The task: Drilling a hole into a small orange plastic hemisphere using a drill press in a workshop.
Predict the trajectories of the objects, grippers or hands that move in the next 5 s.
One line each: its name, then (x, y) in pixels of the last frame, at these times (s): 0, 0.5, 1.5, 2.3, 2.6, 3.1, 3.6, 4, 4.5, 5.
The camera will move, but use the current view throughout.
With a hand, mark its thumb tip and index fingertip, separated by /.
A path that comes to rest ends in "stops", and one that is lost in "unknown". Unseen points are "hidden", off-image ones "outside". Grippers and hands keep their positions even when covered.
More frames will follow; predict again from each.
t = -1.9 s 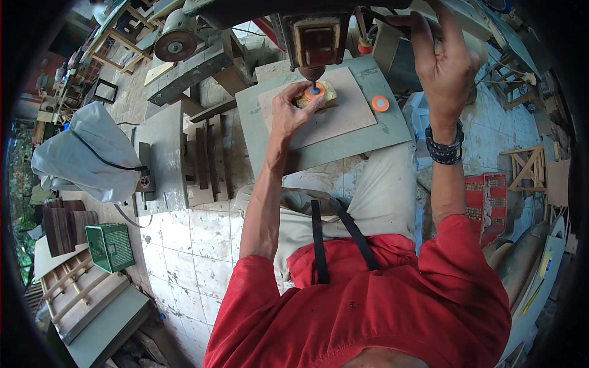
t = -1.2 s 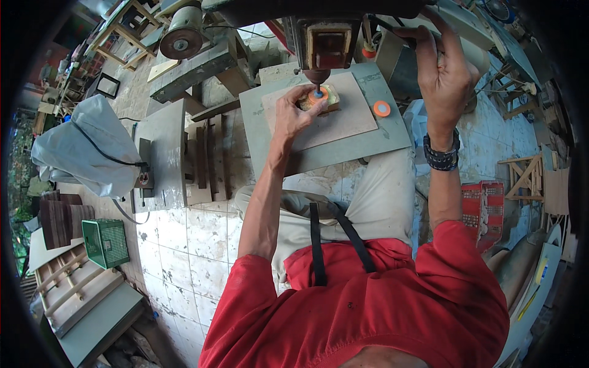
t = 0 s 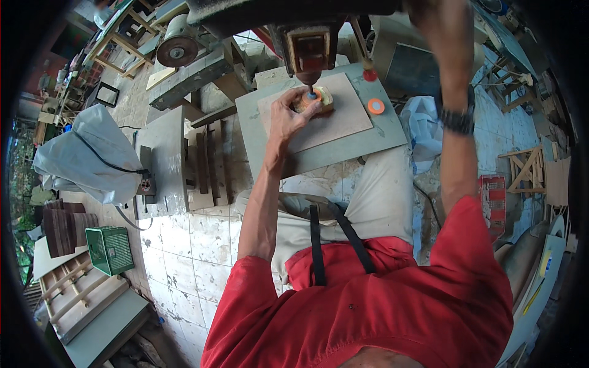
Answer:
orange plastic hemisphere: (311, 98) (313, 98) (309, 99) (319, 97) (319, 97) (319, 97) (319, 97) (295, 118) (293, 118) (267, 128)
wooden jig block with plywood base: (318, 101) (318, 101) (318, 101) (318, 101) (318, 101) (318, 101) (318, 101) (297, 122) stops
drill press feed lever with red knob: (419, 7) (397, 31) (435, 6) stops
left hand: (324, 103)/(313, 91) (324, 104)/(312, 91) (323, 104)/(311, 92) (315, 79)/(255, 49) (317, 58)/(255, 38) (322, 58)/(252, 36) (315, 112)/(283, 83) (304, 134)/(272, 94) (299, 124)/(289, 105) (289, 130)/(275, 112)

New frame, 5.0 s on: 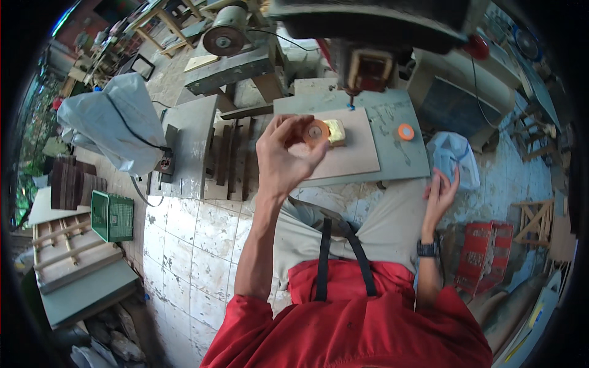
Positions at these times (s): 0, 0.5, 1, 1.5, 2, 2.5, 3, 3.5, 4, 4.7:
orange plastic hemisphere: (315, 133) (266, 162) (293, 179) (339, 191) (356, 197) (361, 186) (357, 184) (357, 190) (361, 194) (363, 196)
small white disc: hidden hidden hidden hidden (389, 170) (383, 190) (376, 189) (377, 189) (360, 192) (359, 192)
left hand: (322, 141)/(311, 121) (302, 164)/(285, 134) (273, 167)/(306, 149) (327, 185)/(334, 179) (342, 181)/(349, 171) (340, 183)/(346, 165) (347, 193)/(343, 167) (352, 196)/(350, 169) (355, 196)/(353, 171) (358, 196)/(356, 173)
right hand: (439, 176)/(456, 167) (438, 182)/(456, 174) (438, 184)/(459, 176) (436, 170)/(460, 159) (394, 173)/(388, 163) (383, 194)/(383, 179) (379, 191)/(382, 172) (385, 189)/(382, 185) (365, 191)/(364, 189) (363, 191)/(364, 186)

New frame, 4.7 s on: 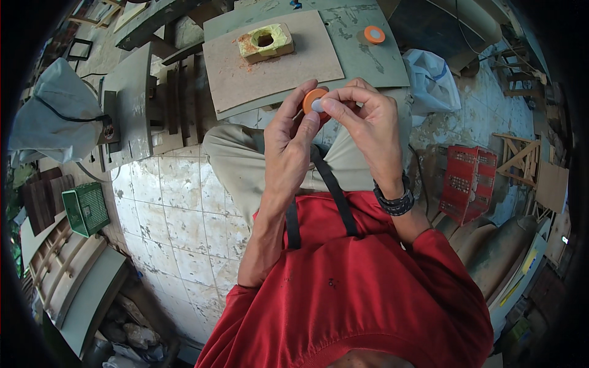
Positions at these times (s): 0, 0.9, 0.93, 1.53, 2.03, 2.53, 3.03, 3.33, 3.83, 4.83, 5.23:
orange plastic hemisphere: (316, 102) (316, 104) (316, 104) (318, 113) (313, 108) (307, 106) (303, 108) (296, 94) (315, 90) stops
orange plastic hemisphere: (374, 34) (374, 34) (374, 34) (374, 34) (374, 34) (374, 34) (374, 34) (379, 36) (336, 90) (333, 89) (332, 93)
small white disc: (318, 106) (318, 107) (318, 107) (319, 114) (313, 108) (306, 103) (300, 98) (297, 95) hidden hidden hidden
left hand: (317, 110)/(311, 83) (315, 110)/(313, 90) (316, 110)/(313, 90) (312, 104)/(319, 91) (306, 101)/(311, 89) (313, 103)/(309, 86) (307, 103)/(308, 91) (290, 86)/(293, 74) (313, 102)/(306, 75) (323, 105)/(315, 74) (325, 104)/(314, 73)
right hand: (322, 103)/(323, 97) (322, 109)/(328, 104) (322, 109)/(329, 103) (337, 94)/(322, 95) (324, 111)/(318, 94) (325, 108)/(314, 94) (377, 48)/(393, 34) (365, 50)/(375, 27) (331, 108)/(329, 73) (331, 108)/(325, 71) (331, 112)/(324, 74)

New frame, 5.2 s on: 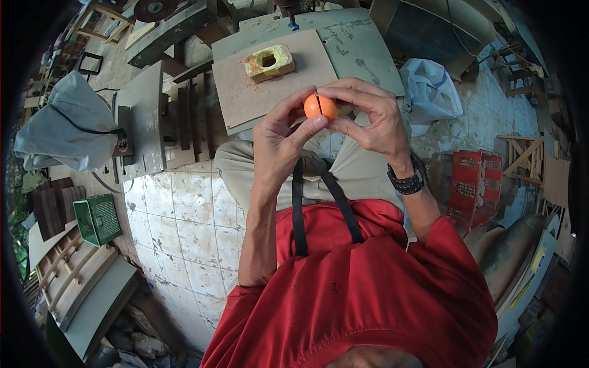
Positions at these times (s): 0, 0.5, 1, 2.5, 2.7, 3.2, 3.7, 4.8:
orange plastic hemisphere: (312, 107) (314, 110) (315, 113) (296, 116) (300, 123) (310, 124) (308, 120) (306, 118)
orange plastic hemisphere: (328, 107) (328, 109) (329, 113) (336, 99) (335, 108) (338, 103) (342, 101) (333, 104)
left hand: (323, 118)/(313, 90) (329, 124)/(317, 94) (331, 127)/(315, 98) (301, 115)/(299, 97) (304, 118)/(305, 105) (313, 117)/(313, 105) (310, 116)/(306, 102) (312, 115)/(304, 101)
right hand: (330, 124)/(321, 90) (330, 124)/(320, 92) (331, 130)/(322, 97) (334, 115)/(329, 83) (331, 122)/(324, 92) (341, 115)/(330, 87) (355, 110)/(335, 82) (342, 118)/(331, 88)

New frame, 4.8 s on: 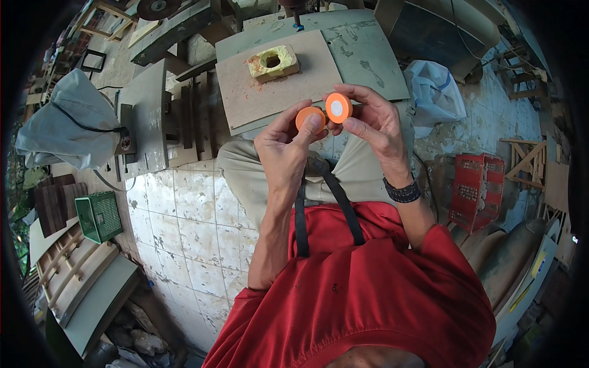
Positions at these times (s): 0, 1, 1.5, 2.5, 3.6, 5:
orange plastic hemisphere: (310, 120) (321, 116) (319, 115) (323, 124) (316, 105) (350, 70)
orange plastic hemisphere: (338, 108) (339, 109) (335, 113) (337, 123) (329, 102) (360, 71)
left hand: (316, 117)/(308, 103) (331, 132)/(315, 100) (334, 131)/(320, 98) (339, 139)/(327, 109) (332, 119)/(314, 86) (328, 123)/(303, 90)
right hand: (346, 121)/(336, 90) (342, 124)/(337, 91) (336, 132)/(331, 96) (341, 139)/(330, 107) (332, 126)/(323, 73) (362, 83)/(358, 55)

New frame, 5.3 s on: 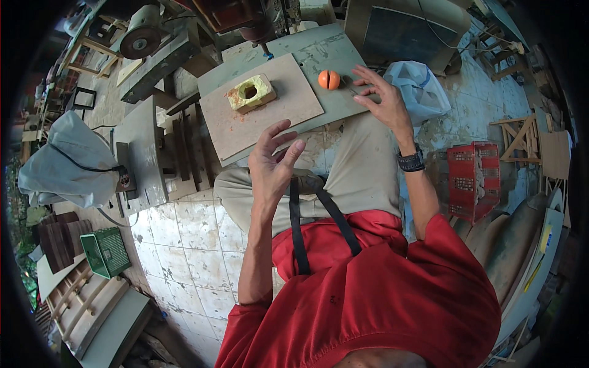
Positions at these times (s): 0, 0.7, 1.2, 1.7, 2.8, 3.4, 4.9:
orange plastic hemisphere: (324, 80) (322, 85) (311, 104) (311, 108) (310, 109) (305, 110) (306, 119)
orange plastic hemisphere: (334, 80) (333, 83) (326, 101) (326, 105) (329, 103) (334, 94) (339, 117)
left hand: (303, 142)/(287, 123) (324, 106)/(306, 84) (318, 112)/(307, 86) (324, 121)/(310, 91) (327, 124)/(311, 93) (320, 125)/(301, 92) (300, 124)/(308, 105)
right hand: (356, 98)/(355, 65) (331, 99)/(329, 71) (325, 118)/(314, 87) (328, 121)/(315, 90) (329, 123)/(321, 89) (336, 110)/(331, 78) (327, 131)/(321, 126)

